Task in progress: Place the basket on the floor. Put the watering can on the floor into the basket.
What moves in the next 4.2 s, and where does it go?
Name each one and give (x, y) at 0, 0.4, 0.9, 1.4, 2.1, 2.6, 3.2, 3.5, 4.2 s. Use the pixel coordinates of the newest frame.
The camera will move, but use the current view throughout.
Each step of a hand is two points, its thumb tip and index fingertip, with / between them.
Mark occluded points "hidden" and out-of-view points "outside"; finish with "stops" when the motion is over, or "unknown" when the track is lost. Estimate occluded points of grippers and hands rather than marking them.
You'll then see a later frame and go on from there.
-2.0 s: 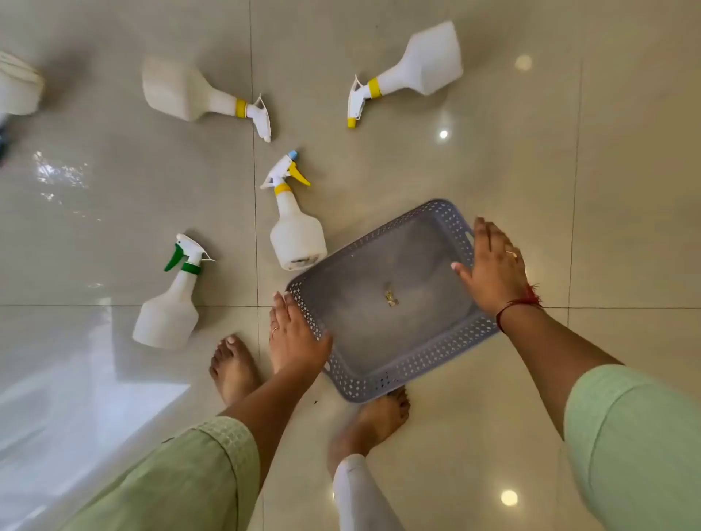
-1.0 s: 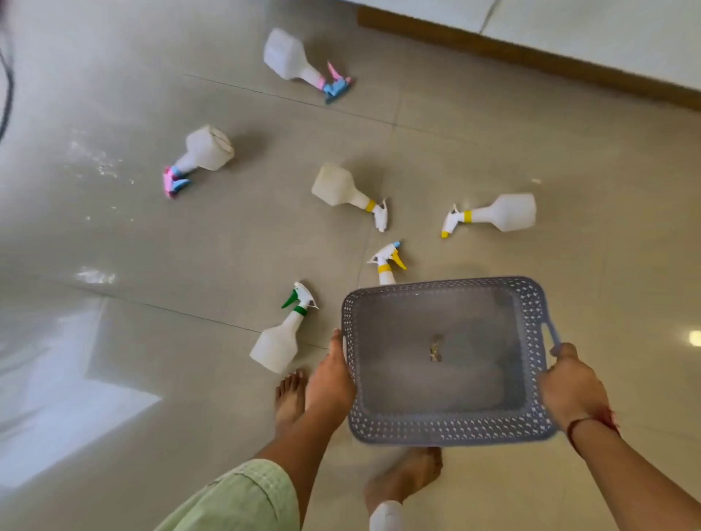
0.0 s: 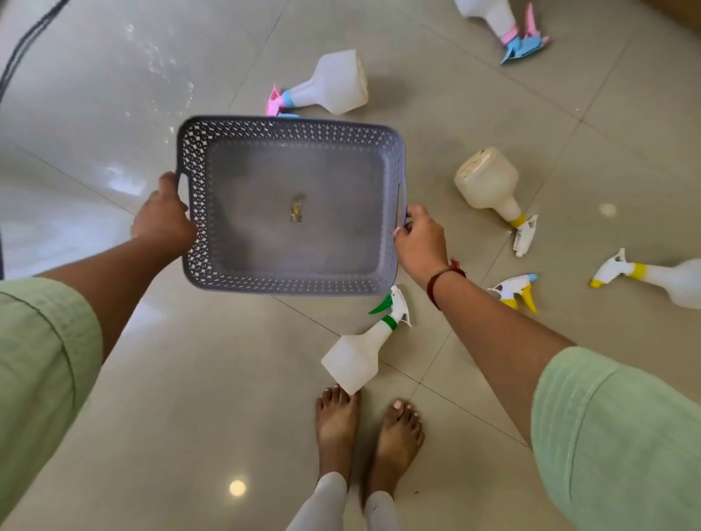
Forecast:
gray plastic basket: (291, 205) (309, 231) (322, 274) stops
spray bottle with green trigger: (361, 350) (361, 350) (361, 350) (374, 355) (384, 254) (294, 224) (277, 263) (271, 280) (264, 292)
left hand: (189, 224)/(176, 176) (226, 252)/(208, 218) (371, 335)/(356, 307) (381, 392)/(361, 347) (389, 316)/(368, 246) (325, 361)/(285, 298) (361, 371)/(346, 313) (350, 386)/(341, 337) (338, 390)/(328, 347)
right hand: (403, 225)/(402, 217) (407, 240)/(408, 230) (416, 270)/(440, 241) (447, 333)/(469, 308) (414, 190)/(424, 210) (290, 210)/(303, 197) (265, 259)/(280, 253) (253, 296)/(270, 282) (224, 296)/(263, 289)

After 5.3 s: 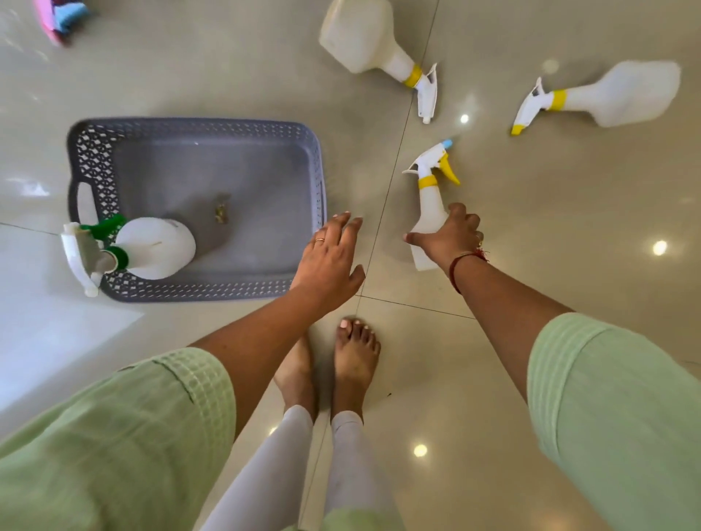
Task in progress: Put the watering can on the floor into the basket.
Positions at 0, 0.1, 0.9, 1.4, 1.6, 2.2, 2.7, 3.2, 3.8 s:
spray bottle with yellow trigger and blue tip: (433, 219) (431, 219) (217, 168) (164, 161) (133, 149) (137, 172) (126, 175) (134, 175) (134, 175)
left hand: (361, 263)/(356, 215) (361, 260)/(357, 213) (194, 164)/(194, 170) (149, 175)/(122, 157) (125, 185)/(72, 134) (127, 276)/(64, 245) (124, 278)/(64, 265) (267, 162)/(146, 63) (414, 110)/(416, 38)
right hand: (403, 236)/(448, 210) (401, 238)/(444, 210) (202, 228)/(211, 157) outside/(41, 96) (34, 113)/(40, 111) (73, 148)/(78, 122) outside/(66, 128) outside (560, 71)/(577, 57)

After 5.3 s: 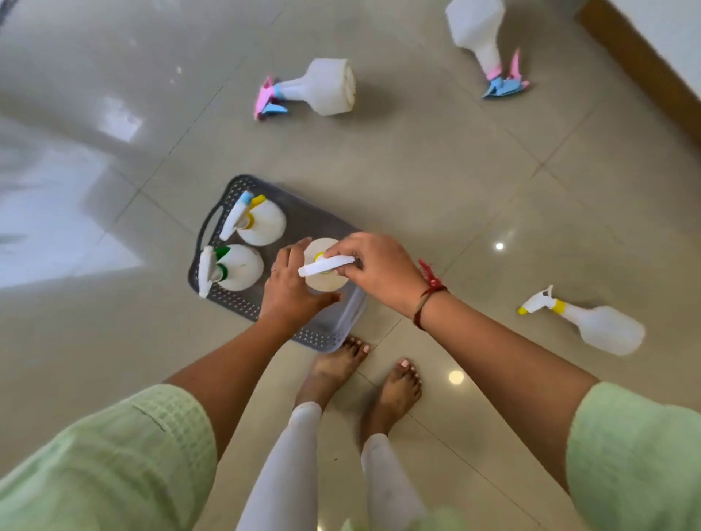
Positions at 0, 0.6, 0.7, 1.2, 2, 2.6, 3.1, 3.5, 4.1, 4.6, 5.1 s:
cream spray bottle with white head and yellow collar: (325, 265) (280, 294) stops
white spray bottle with yellow tip: (597, 325) (597, 325) (597, 325) (597, 325) (597, 325) (597, 325) (570, 309) (483, 270) (325, 267) (295, 257) (295, 250)
left hand: (340, 296)/(308, 238) (274, 315)/(251, 282) (269, 305)/(255, 282) (340, 312)/(324, 253) (492, 320)/(520, 281) (461, 320)/(486, 287) (450, 322)/(463, 299) (457, 307)/(470, 272) (295, 271)/(269, 238) (278, 321)/(266, 295) (279, 322)/(266, 290)
right hand: (337, 267)/(324, 254) (275, 302)/(262, 297) (274, 300)/(260, 295) (353, 300)/(330, 248) (530, 334)/(571, 312) (501, 310)/(543, 292) (507, 317)/(521, 305) (511, 327)/(512, 309) (340, 266)/(329, 246) (309, 252)/(292, 254) (307, 245)/(283, 247)

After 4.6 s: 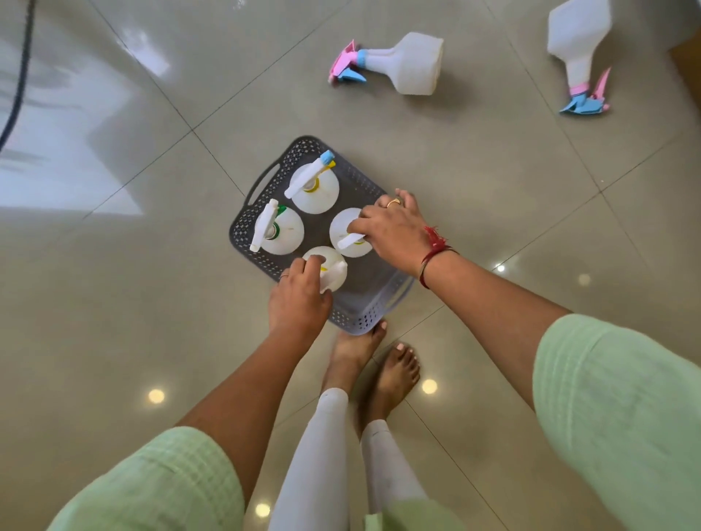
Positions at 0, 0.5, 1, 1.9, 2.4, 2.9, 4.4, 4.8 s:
white spray bottle with yellow tip: (350, 232) (351, 225) (358, 220) stops
spray bottle with pink head and blue trigger: (403, 64) (403, 64) (403, 64) (396, 67) (432, 107) (431, 220) (364, 300) (363, 298)
left hand: (327, 292)/(318, 264) (326, 293)/(318, 259) (352, 268)/(336, 227) (405, 108)/(383, 98) (447, 64)/(422, 83) (460, 189)/(425, 175) (393, 330)/(349, 289) (403, 332)/(370, 283)
right hand: (371, 229)/(352, 227) (371, 221)/(344, 218) (398, 213)/(368, 179) (403, 90)/(417, 27) (441, 125)/(476, 76) (508, 193)/(501, 142) (380, 311)/(366, 305) (391, 312)/(372, 273)

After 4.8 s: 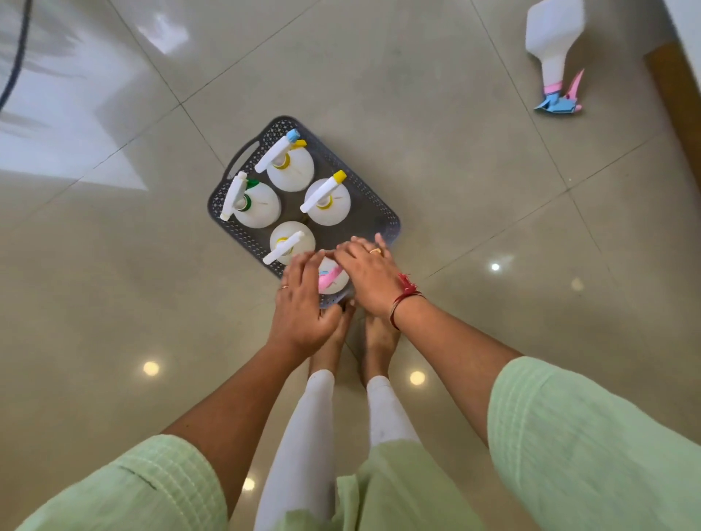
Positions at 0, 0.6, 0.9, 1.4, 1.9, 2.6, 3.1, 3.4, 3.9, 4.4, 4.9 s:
spray bottle with blue head and pink trigger: (554, 39) (554, 39) (554, 39) (554, 39) (541, 111) (427, 199) (363, 234) (352, 243) (347, 239) stops
left hand: (341, 297)/(322, 254) (462, 203)/(467, 148) (474, 154)/(480, 115) (469, 133)/(477, 103) (447, 182)/(450, 158) (348, 152)/(358, 121) (308, 228)/(315, 199) (300, 242)/(308, 215) (285, 261)/(281, 238) (285, 255)/(266, 239) (283, 250)/(259, 253)
right hand: (344, 284)/(330, 248) (495, 191)/(530, 141) (523, 152)/(560, 106) (523, 129)/(563, 76) (506, 168)/(508, 156) (436, 218)/(425, 190) (373, 250)/(364, 230) (367, 251)/(358, 239) (366, 249)/(352, 234) (353, 222)/(363, 242) (353, 225)/(370, 229)

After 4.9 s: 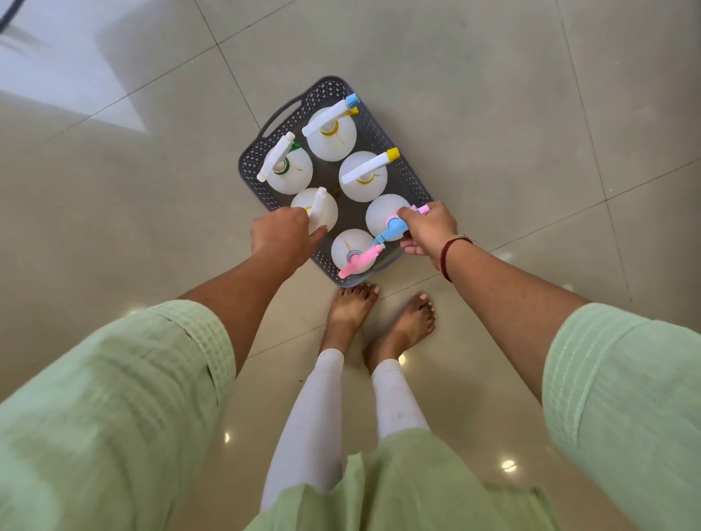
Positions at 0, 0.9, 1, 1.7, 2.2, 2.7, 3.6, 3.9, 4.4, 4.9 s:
left hand: (322, 223)/(295, 223) (348, 266)/(329, 255) (344, 268)/(332, 253) (322, 235)/(289, 212) (314, 229)/(303, 214) (277, 172)/(252, 143) (287, 163)/(274, 127) (296, 191)/(284, 150) (272, 132)/(251, 110) (301, 115)/(292, 115)
right hand: (397, 208)/(411, 214) (401, 219)/(397, 236) (404, 217)/(400, 234) (376, 151)/(385, 202) (368, 164)/(366, 188) (349, 108)/(379, 142) (382, 68)/(384, 133) (493, 147)/(474, 171) (435, 261)/(449, 266) (395, 233)/(406, 239)

